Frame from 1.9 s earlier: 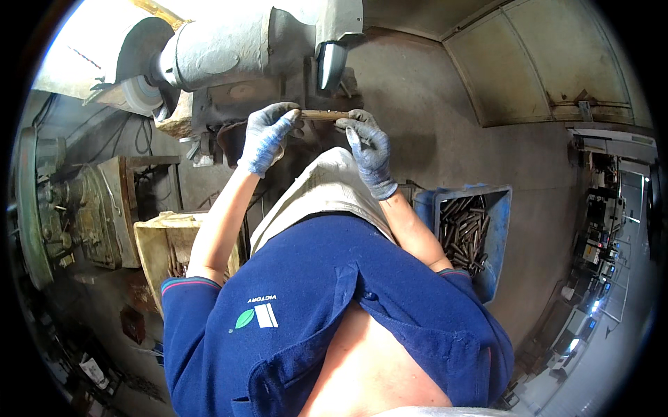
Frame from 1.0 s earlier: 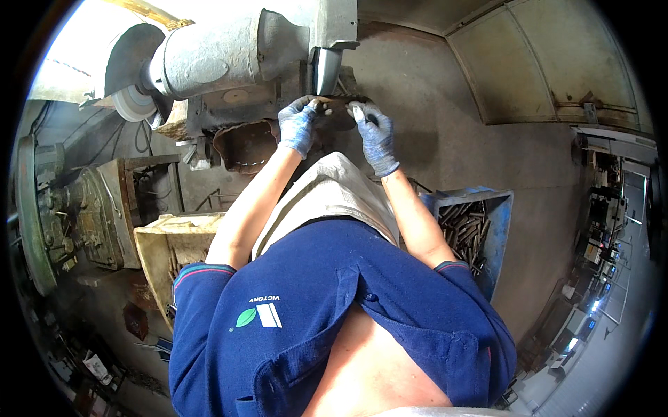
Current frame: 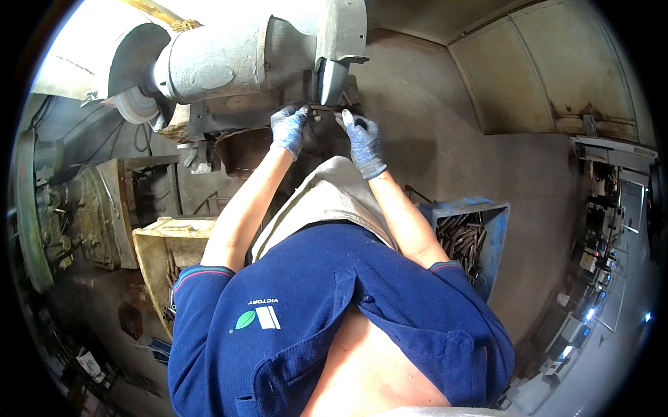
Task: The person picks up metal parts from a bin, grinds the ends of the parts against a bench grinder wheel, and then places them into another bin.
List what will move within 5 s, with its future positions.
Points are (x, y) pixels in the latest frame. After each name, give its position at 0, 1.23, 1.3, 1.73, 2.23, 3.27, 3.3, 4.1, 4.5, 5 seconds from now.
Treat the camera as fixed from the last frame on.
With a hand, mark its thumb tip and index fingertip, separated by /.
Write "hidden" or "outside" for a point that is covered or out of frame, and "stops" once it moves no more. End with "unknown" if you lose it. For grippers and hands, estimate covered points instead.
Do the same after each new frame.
perforated metal tube: (327, 107) (319, 126) (320, 122) (339, 107) (307, 106) (332, 111) (336, 109) (333, 108) (311, 106) (328, 119)
left hand: (306, 106)/(309, 105) (290, 127)/(295, 121) (291, 123)/(295, 120) (317, 106)/(320, 106) (290, 105)/(293, 105) (314, 111)/(317, 109) (317, 110)/(320, 108) (314, 106)/(315, 108) (296, 105)/(298, 104) (303, 119)/(306, 113)
right hand: (343, 113)/(342, 126) (332, 163)/(340, 139) (335, 154)/(340, 134) (353, 121)/(351, 118) (328, 116)/(325, 112) (347, 128)/(349, 120) (350, 127)/(352, 119) (347, 116)/(347, 125) (332, 113)/(329, 119) (337, 155)/(347, 133)

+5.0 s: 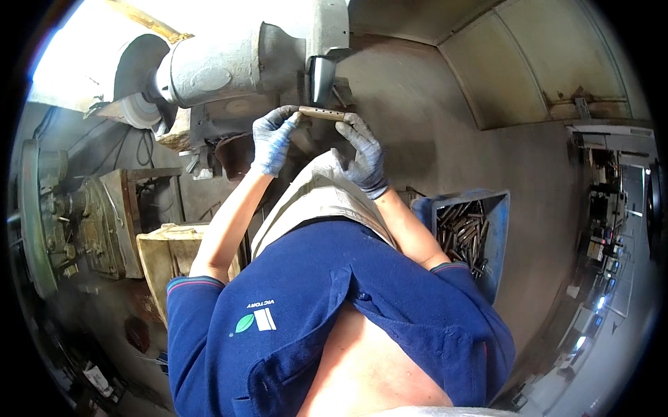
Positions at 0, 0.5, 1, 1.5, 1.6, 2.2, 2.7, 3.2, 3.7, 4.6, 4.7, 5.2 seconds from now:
perforated metal tube: (322, 114) (399, 147) (455, 191) (487, 272) hidden hidden hidden hidden hidden hidden hidden hidden
perforated metal tube: hidden hidden hidden hidden hidden hidden hidden hidden (196, 220) (293, 142) (295, 140) (317, 123)
left hand: (298, 116)/(301, 110) (358, 139)/(360, 131) (346, 152)/(347, 144) (282, 147)/(282, 146) (283, 148)/(283, 146) (205, 216)/(207, 212) (178, 283)/(174, 279) (182, 277)/(182, 275) (191, 235)/(187, 228) (265, 150)/(268, 143) (270, 149)/(273, 144) (295, 126)/(298, 123)
right hand: (331, 147)/(339, 125) (390, 185)/(411, 164) (438, 220)/(461, 211) (479, 269)/(479, 270) (470, 252)/(470, 252) (379, 183)/(377, 183) (348, 177)/(350, 172) (350, 191)/(350, 187) (300, 200)/(291, 187) (315, 161)/(311, 151) (315, 158)/(312, 149) (331, 144)/(333, 131)

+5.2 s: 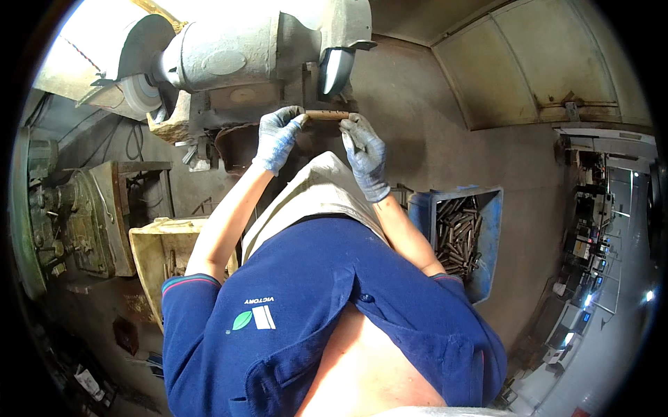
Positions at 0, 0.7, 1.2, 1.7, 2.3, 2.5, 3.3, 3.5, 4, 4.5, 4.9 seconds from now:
perforated metal tube: (328, 115) (338, 101) (335, 101) (318, 100) (315, 100) (308, 100) (331, 111) (331, 109) (341, 100) (327, 102) (313, 99)
left hand: (304, 117)/(306, 115) (322, 101)/(324, 101) (318, 100)/(321, 100) (303, 101)/(306, 101) (297, 100)/(299, 99) (291, 101)/(292, 99) (306, 119)/(308, 111) (305, 114)/(308, 112) (320, 101)/(323, 101) (304, 101)/(305, 103) (294, 99)/(297, 101)
right hand: (341, 136)/(345, 123) (354, 112)/(353, 109) (352, 111)/(349, 110) (340, 106)/(336, 109) (335, 103)/(330, 112) (330, 103)/(324, 113) (348, 140)/(351, 121) (349, 135)/(351, 118) (361, 109)/(353, 109) (351, 101)/(341, 108) (338, 103)/(329, 107)

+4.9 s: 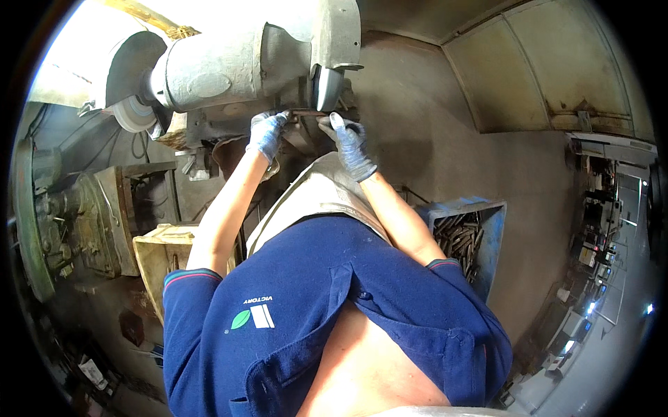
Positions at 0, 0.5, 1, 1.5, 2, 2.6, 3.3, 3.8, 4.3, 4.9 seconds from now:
perforated metal tube: (307, 113) (316, 134) (322, 128) (330, 115) (307, 114) (309, 112) (328, 138) (378, 172) hidden hidden
left hand: (288, 112)/(292, 113) (287, 135)/(294, 134) (300, 130)/(302, 128) (310, 117)/(313, 117) (292, 116)/(295, 116) (291, 111)/(292, 110) (302, 143)/(302, 134) (321, 162)/(323, 152) (254, 171)/(256, 168) (178, 264)/(175, 259)
right hand: (333, 118)/(324, 121) (335, 164)/(337, 144) (339, 152)/(341, 138) (346, 131)/(346, 124) (327, 128)/(327, 122) (329, 122)/(325, 122) (339, 175)/(347, 151) (376, 205)/(394, 192) (451, 236)/(457, 234) (351, 174)/(352, 176)

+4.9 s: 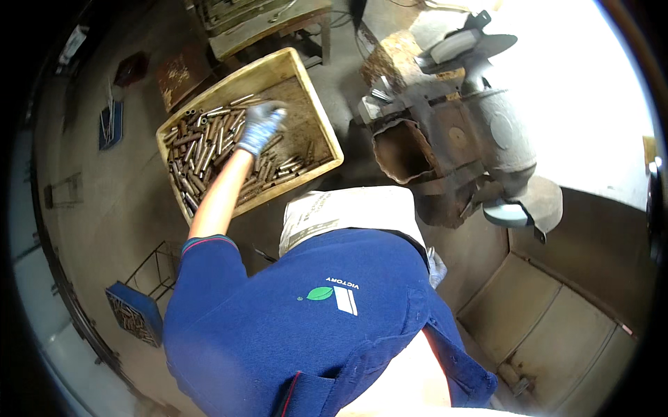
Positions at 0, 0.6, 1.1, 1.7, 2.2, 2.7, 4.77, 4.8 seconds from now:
perforated metal tube: hidden hidden (309, 100) (452, 209) (472, 225) (470, 222) (469, 194) (469, 193)
left hand: (283, 112)/(287, 107) (262, 104)/(262, 103) (312, 95)/(315, 96) (460, 204)/(451, 209) (460, 208)/(462, 205) (461, 205)/(463, 205) (464, 181)/(464, 183) (463, 180)/(463, 182)
right hand: (432, 249)/(427, 249) (426, 257)/(424, 259) (428, 258)/(427, 255) (453, 226)/(460, 222) (473, 249)/(472, 241) (464, 241)/(470, 238) (472, 213)/(467, 210) (472, 212)/(467, 209)

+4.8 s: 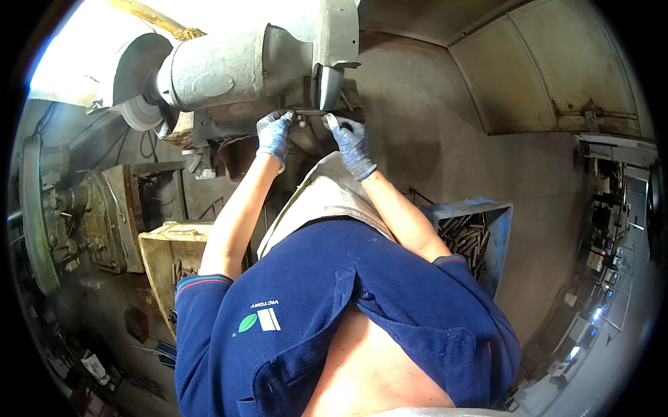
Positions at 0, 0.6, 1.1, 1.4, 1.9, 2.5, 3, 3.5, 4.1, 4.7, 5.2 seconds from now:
perforated metal tube: (309, 112) (316, 128) (321, 128) (326, 123) (327, 117) (315, 112) (337, 113) (310, 111) (319, 127) (325, 118) (324, 112)
left hand: (293, 111)/(296, 112) (290, 130)/(294, 126) (296, 122)/(299, 125) (303, 125)/(306, 123) (308, 120)/(309, 116) (299, 115)/(300, 114) (314, 113)/(316, 113) (293, 111)/(294, 110) (293, 133)/(295, 124) (305, 121)/(308, 118) (306, 110)/(308, 110)
right hand: (329, 118)/(326, 120) (336, 157)/(337, 140) (338, 160)/(341, 140) (344, 144)/(344, 132) (347, 134)/(344, 125) (334, 124)/(333, 120) (352, 121)/(350, 129) (329, 121)/(325, 124) (334, 159)/(338, 137) (347, 135)/(341, 132) (347, 119)/(340, 131)

